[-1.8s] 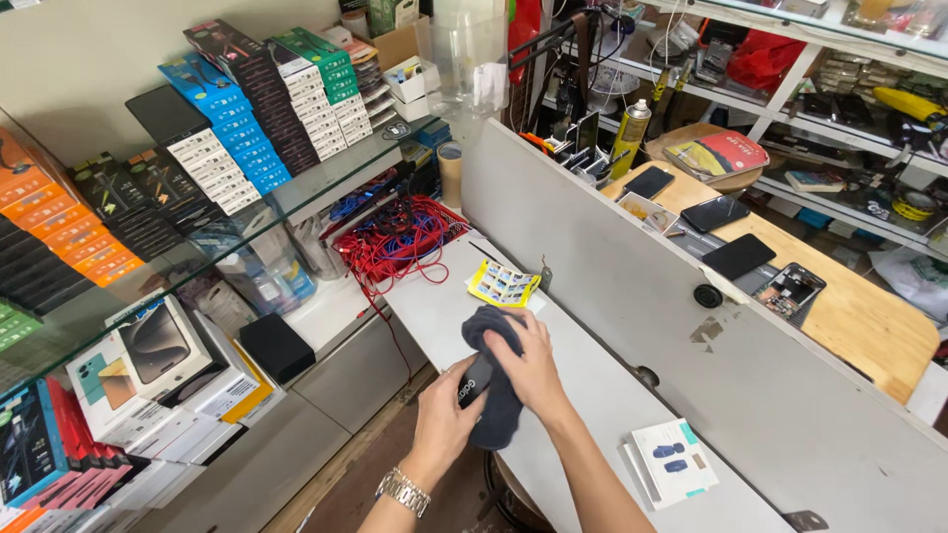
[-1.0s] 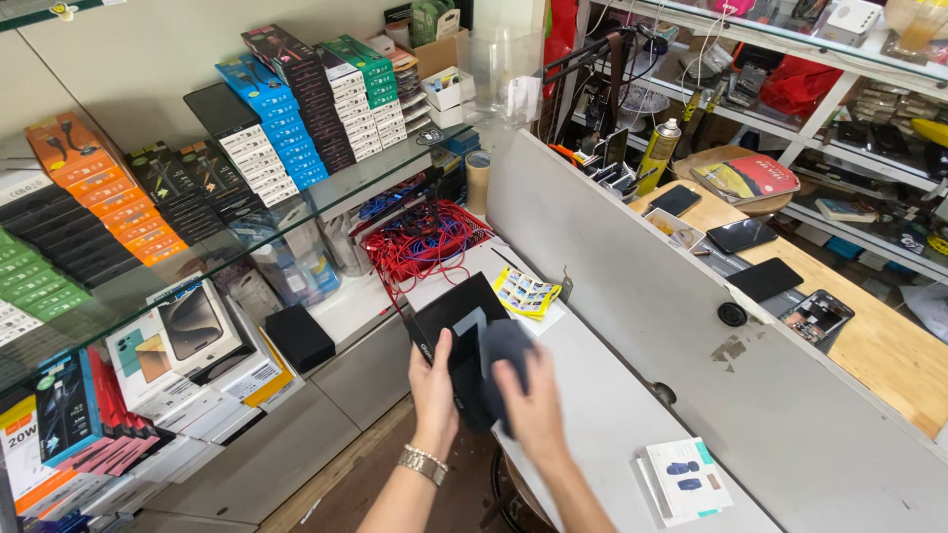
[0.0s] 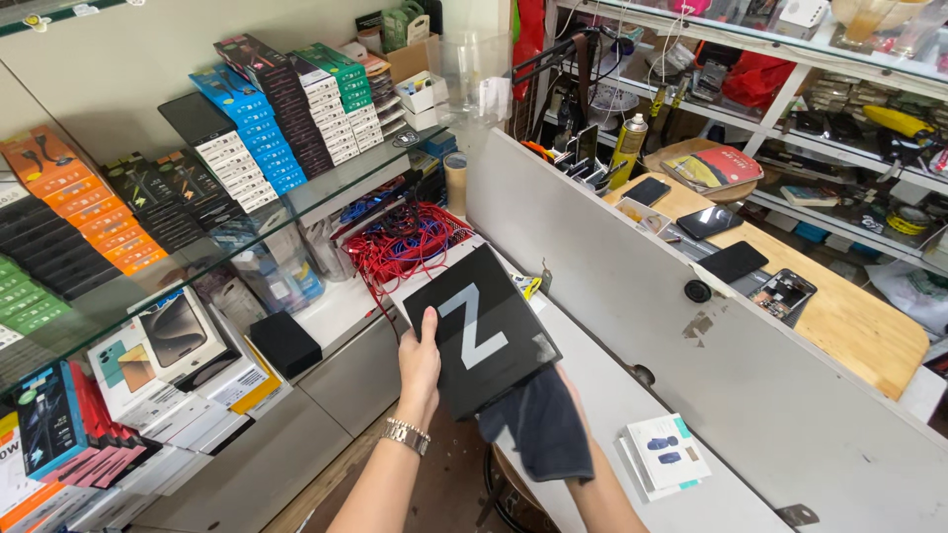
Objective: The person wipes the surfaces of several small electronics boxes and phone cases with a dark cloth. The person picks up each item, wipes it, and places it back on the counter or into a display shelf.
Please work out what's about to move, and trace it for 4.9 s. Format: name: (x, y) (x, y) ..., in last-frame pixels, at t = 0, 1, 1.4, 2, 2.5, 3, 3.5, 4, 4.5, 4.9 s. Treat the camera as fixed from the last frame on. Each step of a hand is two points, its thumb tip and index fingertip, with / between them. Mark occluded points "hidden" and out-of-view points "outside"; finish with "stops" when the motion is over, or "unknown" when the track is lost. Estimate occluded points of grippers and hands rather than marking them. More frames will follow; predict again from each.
dark gray cloth: (545, 426) (539, 436) (568, 487) (568, 487) (572, 466) (546, 427) (390, 376) (327, 345) (323, 345) (359, 352)
black box with a large Z: (477, 329) (457, 366) (522, 373) (564, 357) (560, 350) (541, 340) stops
white iPhone box with blue sticker: (176, 329) (176, 329) (176, 329) (176, 329) (176, 329) (176, 329) (176, 329) (176, 329) (200, 323) (218, 317)
left hand: (431, 312)/(438, 320) (419, 335)/(408, 355) (508, 328)/(484, 331) (530, 364)/(531, 349) (526, 365)/(523, 359) (478, 397)/(476, 392) (313, 371)/(340, 365) (148, 369)/(153, 365) (205, 345)/(220, 357) (221, 330)/(236, 334)
right hand: (536, 369)/(524, 356) (552, 386)/(526, 401) (552, 402)/(555, 386) (570, 386)/(606, 388) (555, 442)/(576, 416) (534, 415)/(528, 382) (334, 371)/(345, 345) (258, 312)/(276, 304) (234, 309)/(260, 305) (283, 318)/(295, 309)

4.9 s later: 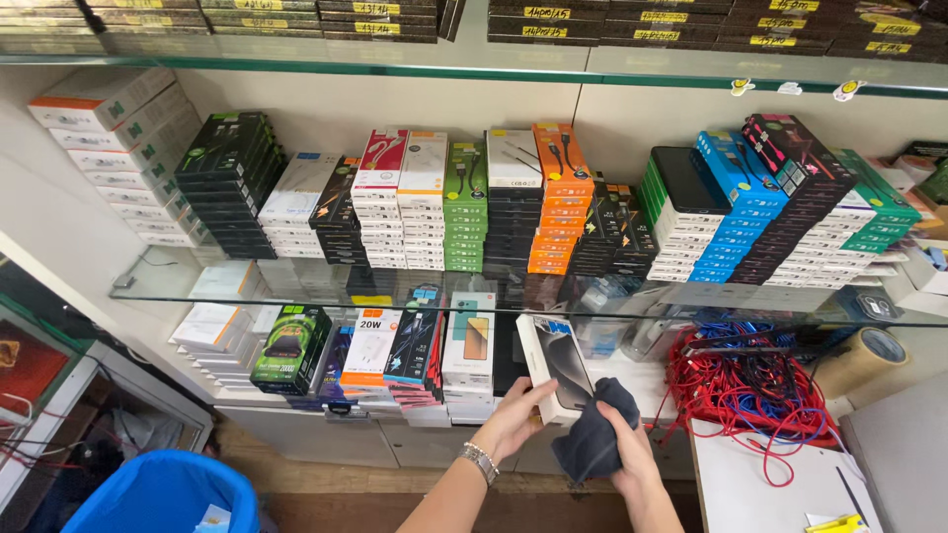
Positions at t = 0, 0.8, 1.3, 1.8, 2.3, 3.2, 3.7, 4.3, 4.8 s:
dark gray cloth: (592, 432) (715, 476) (696, 457) (634, 414) (661, 449) (641, 458) (622, 470) (653, 501) (646, 425)
white iPhone box with blue sticker: (558, 367) (685, 492) outside (662, 507) (692, 511) (656, 506) (629, 490) (657, 482) (666, 520)
left hand: (549, 377)/(549, 379) (646, 453)/(667, 456) outside/(667, 496) (657, 513)/(663, 463) outside/(671, 479) (651, 450)/(639, 425) (600, 424)/(612, 419) (619, 435)/(535, 389) (686, 524)/(663, 483)
right hand: (601, 404)/(607, 393) (775, 487)/(789, 463) (785, 457)/(786, 432) (710, 496)/(730, 449) (736, 457)/(748, 431) (720, 462)/(702, 439) (685, 494)/(679, 461) (718, 496)/(717, 455) (706, 490)/(706, 455)

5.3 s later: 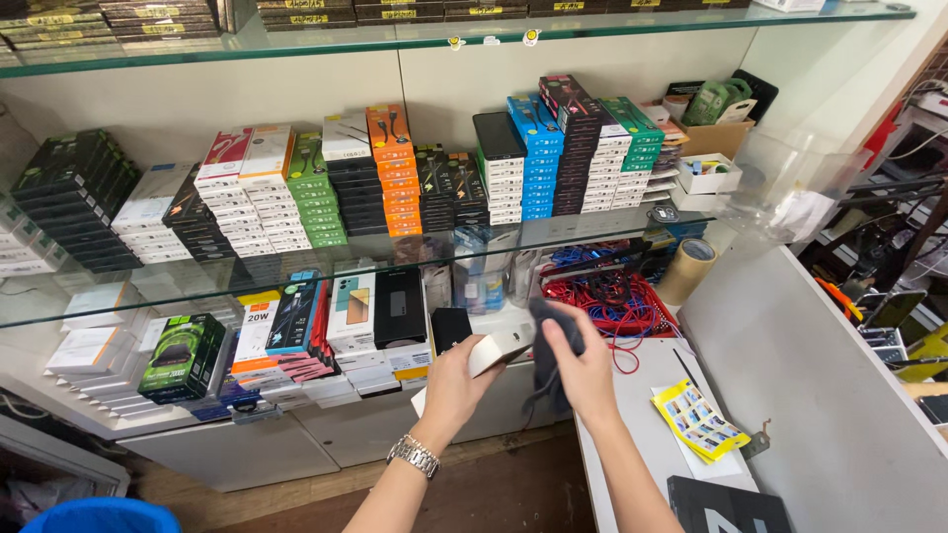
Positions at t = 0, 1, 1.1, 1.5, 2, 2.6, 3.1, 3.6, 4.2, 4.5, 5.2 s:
dark gray cloth: (551, 352) (541, 406) (542, 391) (539, 325) (543, 332) (641, 476) outside (703, 503) (517, 391) (455, 377) (455, 364)
white iPhone box with blue sticker: (496, 351) (471, 336) (469, 344) (475, 347) (510, 376) (616, 420) (739, 520) (729, 506) stops
slim black Samsung phone box: (398, 305) (398, 305) (398, 305) (398, 305) (398, 305) (398, 305) (398, 305) (398, 305) (398, 305) (398, 305) (425, 301)
left hand: (504, 367)/(493, 341) (446, 309)/(442, 304) (436, 327)/(436, 327) (448, 331)/(455, 333) (483, 332)/(494, 338) (594, 394)/(580, 390) (684, 500)/(683, 488) (665, 439)/(660, 445) (478, 356)/(484, 355) (382, 352)/(378, 355) (417, 346)/(417, 343)
right hand: (548, 332)/(548, 316) (579, 371)/(555, 361) (573, 356)/(562, 341) (535, 303)/(553, 287) (526, 329)/(527, 307) (637, 429)/(639, 416) outside (725, 467)/(729, 468) (517, 353)/(522, 349) (458, 335)/(468, 338) (456, 331)/(465, 326)

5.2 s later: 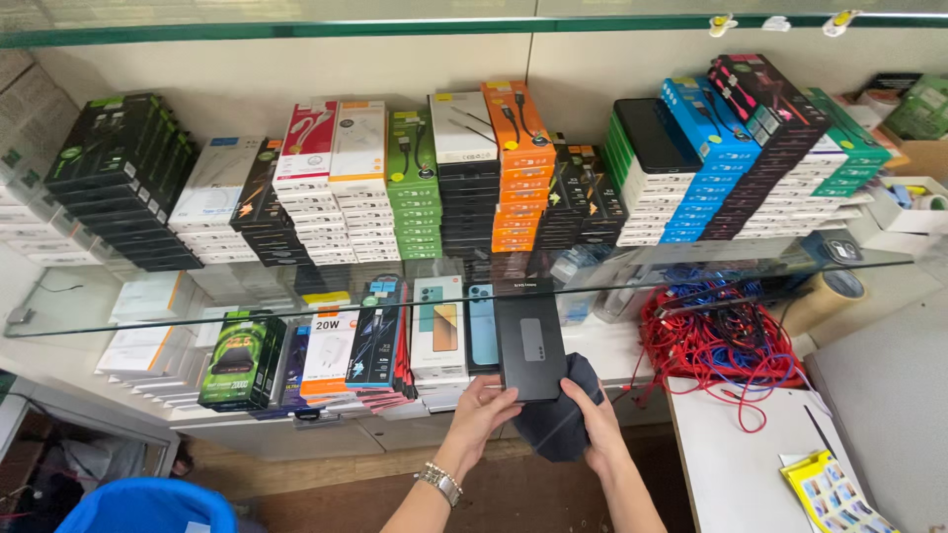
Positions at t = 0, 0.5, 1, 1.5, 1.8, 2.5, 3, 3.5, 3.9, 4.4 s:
dark gray cloth: (560, 417) (642, 448) (758, 496) (748, 484) (678, 460) (684, 530) (736, 510) outside outside outside
slim black Samsung phone box: (530, 341) (576, 408) (644, 481) (662, 489) (643, 481) (593, 409) (629, 443) outside outside outside
left hand: (513, 389)/(508, 378) (565, 403)/(567, 390) (632, 468)/(629, 455) (653, 509)/(646, 455) (635, 504)/(633, 444) (575, 394)/(567, 380) (605, 420)/(616, 420) outside/(815, 527) outside outside
right hand: (566, 381)/(569, 367) (616, 457)/(650, 415) (757, 464)/(782, 439) (752, 443)/(761, 414) (663, 436)/(666, 407) (698, 472)/(680, 463) (766, 475)/(767, 461) outside outside outside

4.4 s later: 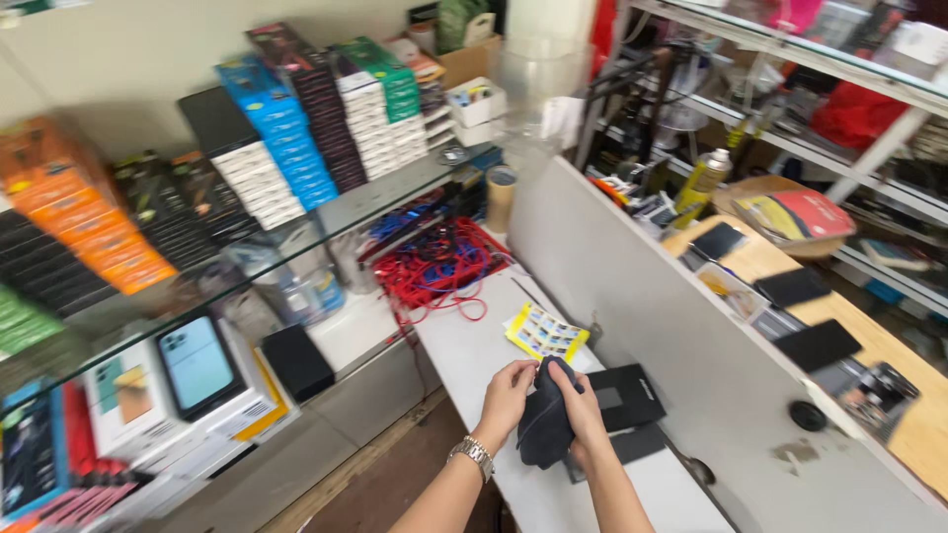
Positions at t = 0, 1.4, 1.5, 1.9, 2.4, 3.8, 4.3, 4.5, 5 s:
dark gray cloth: (547, 415) (284, 387) (287, 385) (277, 375) (390, 359) (337, 376) (357, 361) (370, 434) (377, 368)
black iPhone box with light blue phone picture: (199, 366) (196, 355) (200, 360) (243, 351) (311, 388) (296, 436) (284, 469) (258, 415) (255, 402)
left hand: (532, 368)/(539, 365) (227, 401)/(236, 415) (225, 390)/(240, 405) (283, 394)/(288, 391) (314, 379)/(345, 373) (354, 425)/(337, 388) (323, 406)/(323, 396) (268, 361)/(275, 356) (212, 391)/(269, 359)
right hand: (555, 364)/(554, 371) (257, 361)/(278, 357) (260, 360)/(278, 355) (260, 391)/(288, 327) (371, 370)/(406, 328) (329, 368)/(352, 338) (369, 347)/(348, 358) (360, 389)/(342, 406) (380, 353)/(369, 341)

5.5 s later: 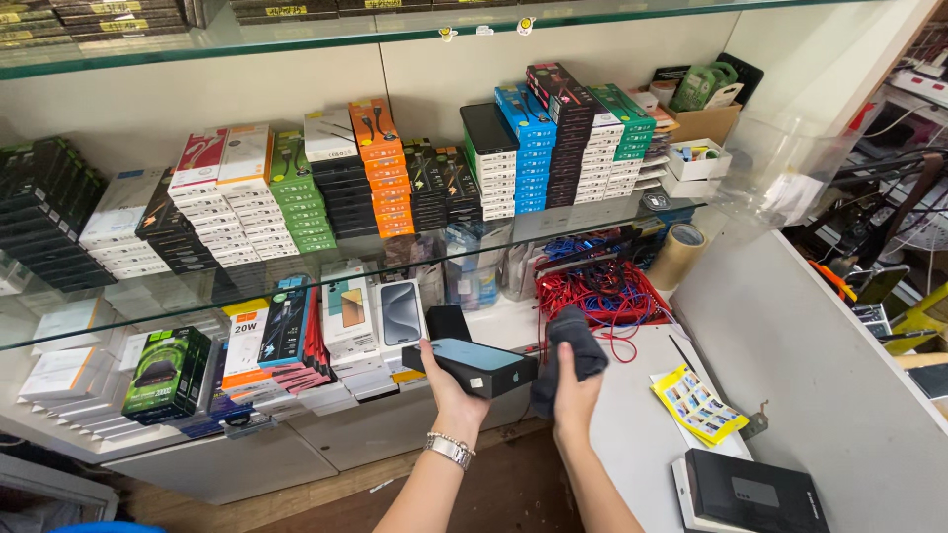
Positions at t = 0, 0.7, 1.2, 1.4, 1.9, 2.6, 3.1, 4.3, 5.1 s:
dark gray cloth: (567, 355) (508, 356) (555, 340) (544, 354) (568, 367) (558, 379) (599, 402) (620, 426) (620, 426)
black iPhone box with light blue phone picture: (471, 364) (510, 421) (507, 408) (509, 401) (509, 396) (519, 385) (513, 379) (774, 502) (734, 465)
left hand: (418, 347)/(457, 340) (474, 334)/(513, 337) (521, 374)/(500, 352) (545, 417)/(491, 331) (521, 407)/(571, 363) (541, 382)/(506, 322) (476, 342)/(515, 357) (693, 500)/(719, 477) (517, 391)/(520, 364)
right hand: (566, 345)/(577, 332) (489, 355)/(519, 322) (546, 325)/(543, 313) (538, 340)/(528, 332) (572, 359)/(555, 365) (573, 353)/(541, 354) (590, 382)/(620, 375) (736, 523)/outside (558, 353)/(550, 371)

